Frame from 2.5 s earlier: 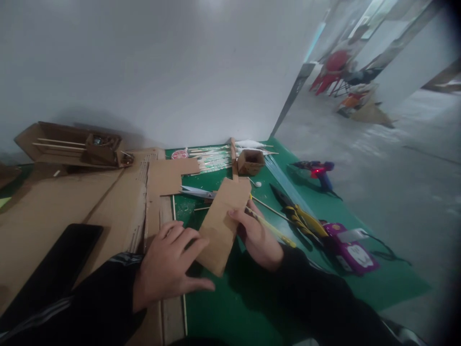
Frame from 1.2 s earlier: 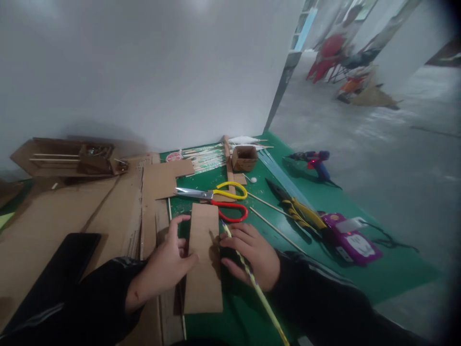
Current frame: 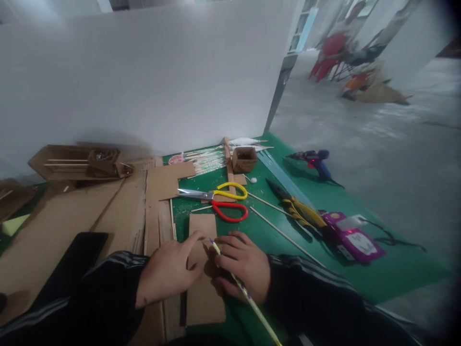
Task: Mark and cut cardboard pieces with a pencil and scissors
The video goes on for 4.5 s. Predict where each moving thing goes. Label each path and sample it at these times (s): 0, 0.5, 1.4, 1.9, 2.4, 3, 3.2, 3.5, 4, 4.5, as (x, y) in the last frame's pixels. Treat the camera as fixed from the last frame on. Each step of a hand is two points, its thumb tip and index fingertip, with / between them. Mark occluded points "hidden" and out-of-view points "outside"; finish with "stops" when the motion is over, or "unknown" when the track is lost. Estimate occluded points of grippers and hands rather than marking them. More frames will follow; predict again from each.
rectangular cardboard piece: (205, 268) (206, 268) (211, 271) (209, 271) (208, 272) (213, 262) (229, 244) (227, 245) (234, 244) (233, 244)
yellow patterned pencil: (245, 292) (257, 289) (238, 202) (240, 202) (255, 289) (266, 304) (288, 294) (285, 288) (304, 289) (304, 294)
left hand: (199, 261)/(207, 236) (200, 262)/(207, 239) (210, 257)/(215, 239) (211, 258)/(212, 237) (212, 258)/(211, 233) (197, 221)/(199, 201) (199, 231)/(199, 221) (203, 237)/(200, 224) (202, 233)/(201, 226) (201, 234)/(201, 226)
right hand: (218, 277)/(214, 266) (227, 261)/(223, 259) (214, 196)/(212, 206) (215, 196)/(213, 207) (223, 259)/(225, 251) (248, 289)/(248, 267) (267, 263)/(262, 248) (261, 259)/(267, 249) (265, 257)/(269, 252) (267, 257)/(268, 257)

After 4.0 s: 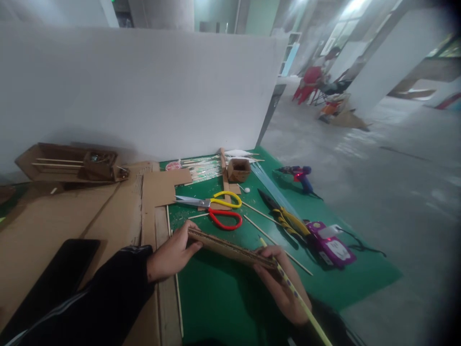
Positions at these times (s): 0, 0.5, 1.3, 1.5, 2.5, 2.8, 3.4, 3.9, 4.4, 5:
rectangular cardboard piece: (230, 251) (230, 251) (218, 274) (222, 263) (231, 262) (231, 260) (232, 261) (213, 283) stops
yellow patterned pencil: (294, 291) (294, 296) (268, 316) (281, 310) (294, 298) (295, 300) (293, 301) (297, 298) (250, 304) (245, 305)
left hand: (199, 240)/(198, 233) (199, 241)/(198, 232) (201, 239)/(208, 223) (201, 233)/(207, 216) (203, 252)/(210, 232) (215, 255)/(219, 248) (215, 253)/(217, 252) (205, 271)/(205, 263) (210, 270)/(208, 265) (210, 271)/(207, 266)
right hand: (259, 263)/(263, 258) (261, 263)/(262, 263) (239, 304)/(238, 286) (250, 287)/(250, 287) (255, 274)/(258, 273) (256, 276)/(259, 277) (256, 278)/(259, 278) (260, 287)/(261, 260) (232, 307)/(226, 268) (233, 302)/(223, 271)

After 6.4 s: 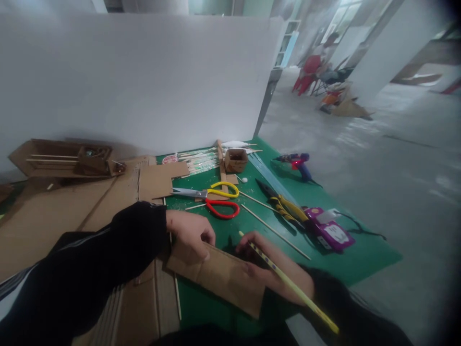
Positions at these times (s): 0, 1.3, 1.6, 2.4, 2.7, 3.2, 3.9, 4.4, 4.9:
rectangular cardboard piece: (216, 274) (226, 243) (217, 253) (210, 260) (210, 263) (211, 268) stops
yellow patterned pencil: (286, 280) (290, 255) (282, 263) (270, 271) (269, 274) (268, 283) (261, 287) (244, 291) (236, 291)
left hand: (206, 261)/(208, 254) (190, 219)/(197, 205) (195, 258)/(205, 262) (199, 265)/(204, 266) (198, 263)/(204, 266) (199, 267)/(204, 271) (196, 275)/(203, 273) (195, 284)/(202, 278) (199, 282)/(205, 278)
right hand: (242, 264)/(244, 251) (239, 237)/(248, 231) (231, 245)/(240, 239) (221, 251)/(231, 246) (222, 250)/(231, 248) (222, 253)/(230, 252) (220, 261)/(227, 255) (226, 269)/(224, 262) (223, 266)/(219, 264)

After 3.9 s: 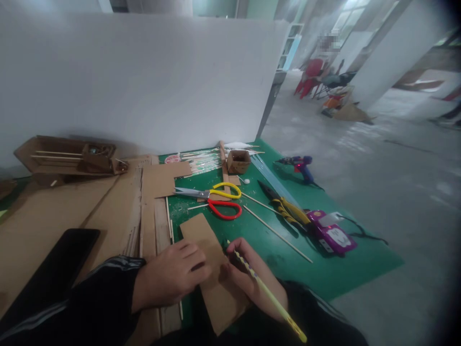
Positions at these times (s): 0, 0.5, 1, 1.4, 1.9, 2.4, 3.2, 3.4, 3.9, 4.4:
yellow patterned pencil: (264, 288) (247, 292) (238, 292) (266, 234) (240, 209) (236, 213) (232, 210) (231, 209) (230, 212) (230, 208)
left hand: (199, 275)/(206, 273) (197, 284)/(204, 278) (201, 282)/(207, 278) (202, 278)/(206, 276) (208, 271)/(213, 271) (208, 265)/(220, 263) (208, 268)/(217, 263) stops
right hand: (223, 262)/(230, 256) (229, 270)/(227, 263) (225, 267)/(221, 265) (226, 222)/(223, 240) (213, 203)/(213, 218) (210, 207)/(214, 219) (209, 205)/(207, 212) stops

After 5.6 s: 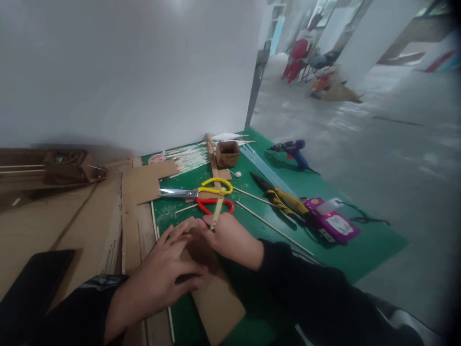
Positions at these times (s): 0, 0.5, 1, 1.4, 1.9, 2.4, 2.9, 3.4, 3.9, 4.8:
rectangular cardboard piece: (210, 281) (210, 281) (210, 281) (210, 281) (210, 281) (210, 281) (210, 281) (210, 281) (210, 281) (182, 250)
yellow patterned pencil: (217, 213) (225, 223) (233, 243) (249, 258) (252, 256) (254, 253) (256, 260) (270, 275) (277, 283) (282, 268)
left hand: (197, 278)/(208, 271) (198, 280)/(204, 272) (198, 280)/(204, 272) (198, 278)/(205, 273) (198, 280)/(205, 274) (198, 280)/(205, 275) (199, 280)/(206, 273) (199, 280)/(209, 272) (199, 281)/(208, 272) (184, 266)/(193, 243)
right hand: (197, 220)/(204, 235) (201, 229)/(208, 245) (207, 246)/(217, 265) (212, 254)/(223, 273) (216, 252)/(226, 273) (215, 250)/(228, 270) (218, 256)/(232, 278) (224, 268)/(241, 293) (226, 274)/(242, 298) (267, 233)/(251, 223)

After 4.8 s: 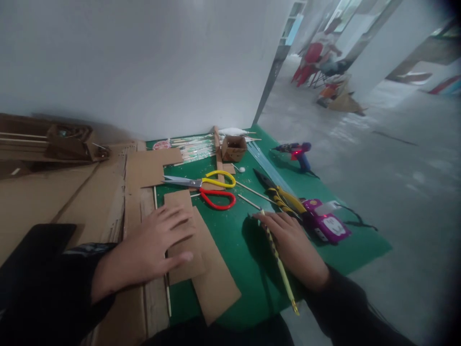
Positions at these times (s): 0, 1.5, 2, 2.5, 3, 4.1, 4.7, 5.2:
rectangular cardboard piece: (183, 235) (179, 247) (179, 242) (190, 244) stops
rectangular cardboard piece: (210, 269) (198, 244) (199, 242) (204, 246) hidden hidden hidden hidden
yellow patterned pencil: (277, 259) (252, 279) (266, 259) (267, 260) (261, 282) (290, 273) (257, 259) (255, 255)
left hand: (186, 249)/(195, 229) (192, 299)/(198, 248) (196, 292)/(196, 248) (197, 293)/(204, 248) (202, 292)/(204, 243) (196, 286)/(205, 250) stops
right hand: (266, 226)/(251, 216) (233, 251)/(225, 241) (259, 227)/(240, 216) (258, 229)/(242, 216) (236, 242)/(227, 230) (229, 247)/(216, 264) (213, 250)/(220, 275) (213, 251)/(220, 274)

